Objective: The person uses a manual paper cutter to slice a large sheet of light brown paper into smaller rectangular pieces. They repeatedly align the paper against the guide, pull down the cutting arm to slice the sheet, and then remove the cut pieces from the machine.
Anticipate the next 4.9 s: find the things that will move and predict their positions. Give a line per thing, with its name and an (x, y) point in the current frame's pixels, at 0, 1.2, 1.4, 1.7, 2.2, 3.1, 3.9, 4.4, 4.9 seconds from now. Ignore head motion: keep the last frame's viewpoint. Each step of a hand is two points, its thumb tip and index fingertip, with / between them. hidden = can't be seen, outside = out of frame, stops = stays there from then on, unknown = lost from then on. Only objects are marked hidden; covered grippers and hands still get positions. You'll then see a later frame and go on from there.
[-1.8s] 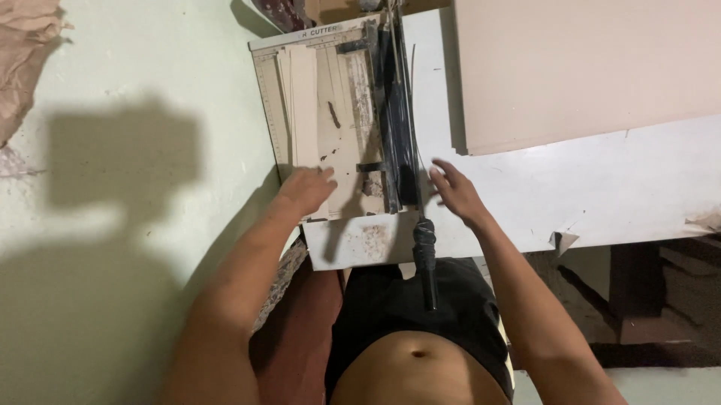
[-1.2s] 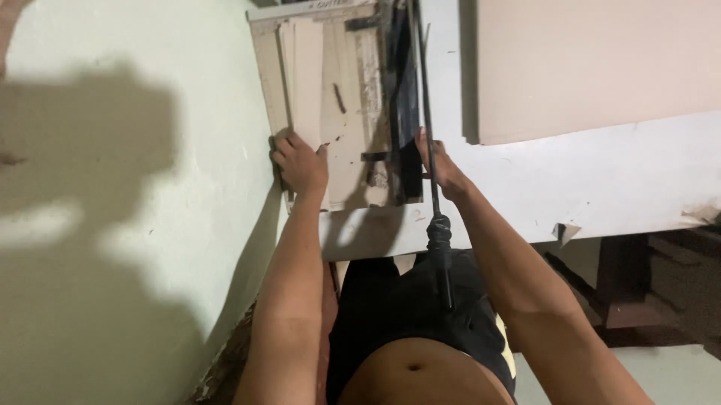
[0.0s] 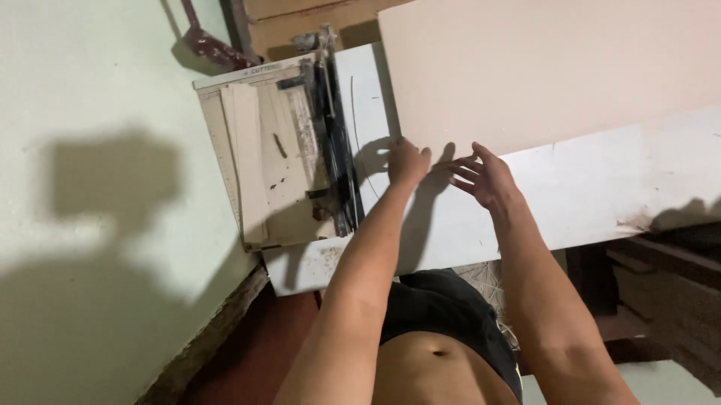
cutter blade arm with black handle: hidden (361, 256) (361, 256) (361, 256) (361, 256) (361, 256) (361, 256) (368, 241) (364, 258)
large light brown paper sheet: (558, 70) (532, 139) (507, 142) (479, 133) (450, 137) (450, 137) (470, 138) (473, 130) (473, 130)
light brown paper strip: hidden hidden hidden hidden hidden (312, 150) (248, 151) stops
light brown paper strip: hidden hidden hidden hidden hidden hidden hidden (341, 142) (319, 152)
left hand: (425, 150)/(409, 145) (295, 208)/(295, 201) (305, 215)/(303, 208) (332, 192)/(325, 164) (338, 192)/(328, 143) (331, 218)/(331, 225) (346, 195)/(333, 146) (342, 195)/(333, 143) (349, 218)/(344, 223)
right hand: (472, 142)/(473, 152) (446, 217)/(452, 221) (414, 221)/(418, 226) (401, 205)/(402, 210) (378, 210)/(383, 212) (414, 205)/(431, 208) (403, 201)/(403, 211) (369, 264)/(373, 230) (402, 222)/(412, 220)

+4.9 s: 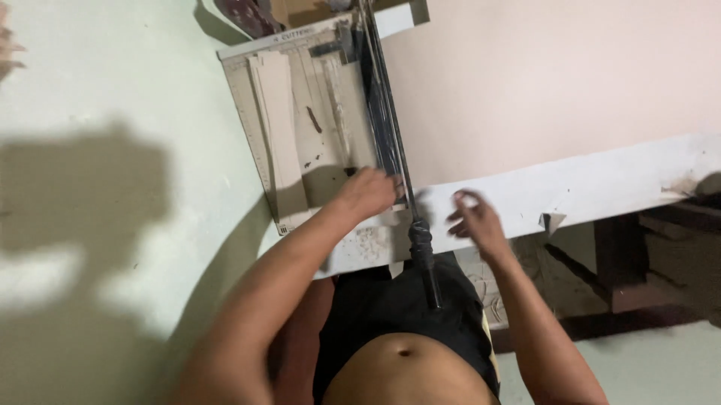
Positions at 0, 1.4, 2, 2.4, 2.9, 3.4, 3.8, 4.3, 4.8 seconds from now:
cutter blade arm with black handle: (420, 232) (420, 232) (420, 232) (413, 227) (414, 217) (418, 230) stops
large light brown paper sheet: (554, 84) (559, 139) (553, 92) (567, 88) (567, 88) (567, 88) (560, 101) (563, 94) (563, 94)
light brown paper strip: (357, 124) (278, 129) hidden hidden hidden hidden hidden hidden hidden
light brown paper strip: hidden hidden hidden hidden (385, 110) (347, 119) (279, 117) stops
left hand: (389, 194)/(383, 200) (365, 156)/(351, 118) (385, 164)/(373, 112) (385, 160)/(372, 107) (386, 164)/(374, 110) (373, 194)/(376, 195) (326, 172)/(337, 155) (389, 168)/(374, 112) (387, 167)/(374, 112)
right hand: (457, 195)/(462, 193) (490, 217)/(494, 218) (470, 171)/(471, 172) (396, 254)/(420, 210) (411, 241)/(418, 207) (473, 177)/(496, 179) (477, 183)/(481, 180) (448, 182)/(449, 189) (409, 248)/(421, 213)

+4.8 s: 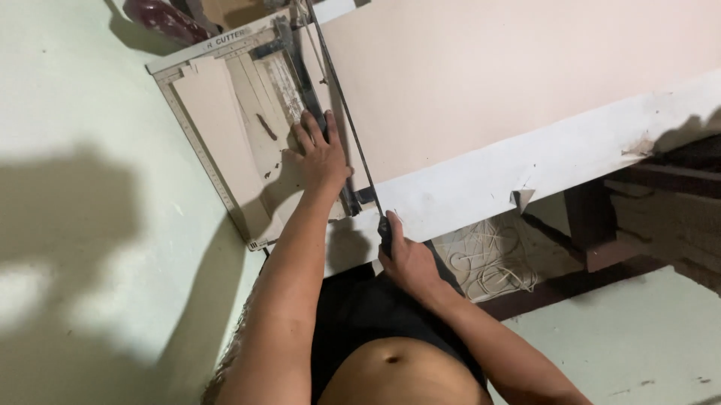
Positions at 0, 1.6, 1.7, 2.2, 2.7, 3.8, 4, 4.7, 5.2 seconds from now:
large light brown paper sheet: (518, 73) (506, 69) (503, 74) (521, 70) (521, 70) (521, 70) (521, 70) (521, 70) (530, 68)
light brown paper strip: hidden hidden hidden hidden (331, 104) (233, 132) (233, 132) (233, 132) hidden
light brown paper strip: hidden hidden hidden hidden hidden hidden (335, 104) (336, 104) (234, 136)
left hand: (348, 168)/(326, 113) (290, 138)/(256, 123) (335, 143)/(315, 128) (348, 168)/(325, 115) (337, 146)/(339, 144) (347, 163)/(327, 112) (349, 166)/(328, 112) (352, 158)/(357, 132) (267, 207)/(280, 205)
right hand: (382, 250)/(390, 211) (429, 163)/(429, 165) (427, 161)/(427, 162) (374, 263)/(390, 212) (397, 244)/(400, 209) (391, 207)/(401, 186) (381, 243)/(389, 204) (382, 267)/(400, 213) (452, 152)/(458, 160)

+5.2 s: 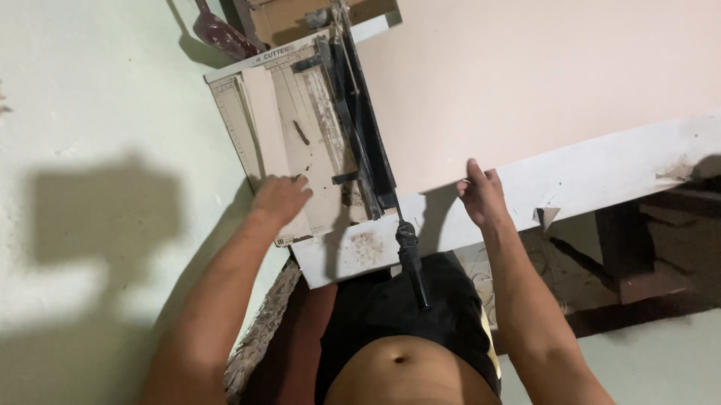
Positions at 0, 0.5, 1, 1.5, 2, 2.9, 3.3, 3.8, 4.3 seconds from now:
cutter blade arm with black handle: (407, 236) (407, 236) (399, 223) (408, 232) (408, 232) (406, 221) (409, 234) stops
large light brown paper sheet: (546, 84) (522, 88) (532, 85) (532, 85) (532, 101) (524, 83) (524, 83) (520, 106) (498, 87)
light brown paper strip: hidden hidden (362, 119) (359, 121) (268, 133) (270, 135) (270, 135) hidden hidden
light brown paper strip: hidden hidden hidden hidden hidden (365, 114) (360, 118) (270, 136) hidden
left hand: (292, 204)/(304, 203) (379, 175)/(356, 133) (370, 176)/(356, 124) (372, 185)/(378, 180) (304, 180)/(325, 158) (371, 175)/(355, 122) (378, 187)/(386, 175) (308, 166)/(273, 148) (312, 149)/(276, 122)
right hand: (470, 163)/(476, 171) (441, 177)/(441, 178) (397, 242)/(406, 211) (430, 209)/(429, 205) (460, 184)/(462, 188) (404, 241)/(413, 209) (426, 217)/(429, 208) (470, 188)/(474, 194) (448, 171)/(448, 171)

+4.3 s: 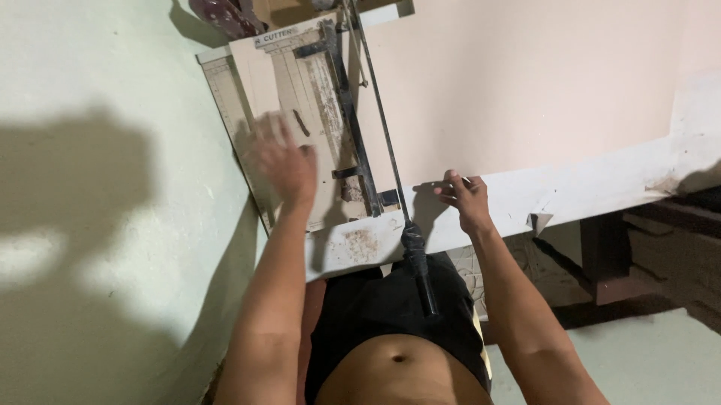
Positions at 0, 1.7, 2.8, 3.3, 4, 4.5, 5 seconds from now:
cutter blade arm with black handle: (412, 237) (412, 237) (408, 221) (414, 235) (414, 235) (409, 219) (412, 238)
large light brown paper sheet: (513, 90) (533, 95) (533, 95) (533, 95) (504, 99) (513, 92) (513, 92)
light brown paper strip: hidden (306, 125) (270, 123) (270, 123) hidden hidden hidden
light brown paper strip: hidden hidden (372, 113) (370, 116) (260, 129) (260, 129) hidden
light brown paper strip: hidden hidden hidden hidden hidden (371, 109) (365, 126)
left hand: (315, 142)/(278, 111) (350, 202)/(351, 208) (378, 177)/(367, 121) (391, 187)/(382, 191) (385, 171)/(367, 117) (378, 175)/(365, 118) (373, 179)/(377, 173)
right hand: (451, 171)/(451, 171) (466, 174)/(471, 180) (407, 245)/(415, 209) (442, 214)/(436, 210) (449, 171)/(446, 177) (410, 247)/(417, 211) (430, 245)/(430, 216)

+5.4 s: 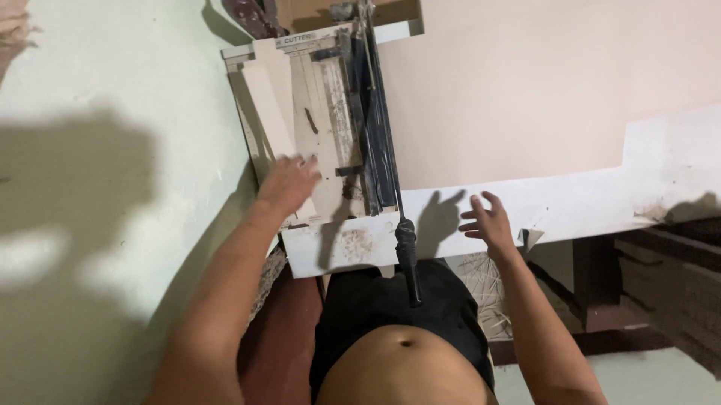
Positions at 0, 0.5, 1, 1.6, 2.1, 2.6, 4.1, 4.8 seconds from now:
large light brown paper sheet: (505, 104) (563, 105) (643, 166) (561, 134) (566, 123) (495, 124) (486, 105) (496, 104)
light brown paper strip: hidden hidden hidden hidden hidden hidden (367, 120) (272, 125)
left hand: (312, 194)/(318, 179) (292, 150)/(261, 126) (300, 189)/(262, 175) (321, 216)/(281, 188) (333, 230)/(310, 197) (361, 200)/(354, 170) (383, 160)/(385, 167) (293, 184)/(299, 185)
right hand: (474, 195)/(486, 196) (623, 162)/(627, 173) outside (498, 210)/(496, 217) (481, 175)/(474, 182) (424, 197)/(426, 202) (415, 223)/(411, 217) (408, 176)/(407, 173)

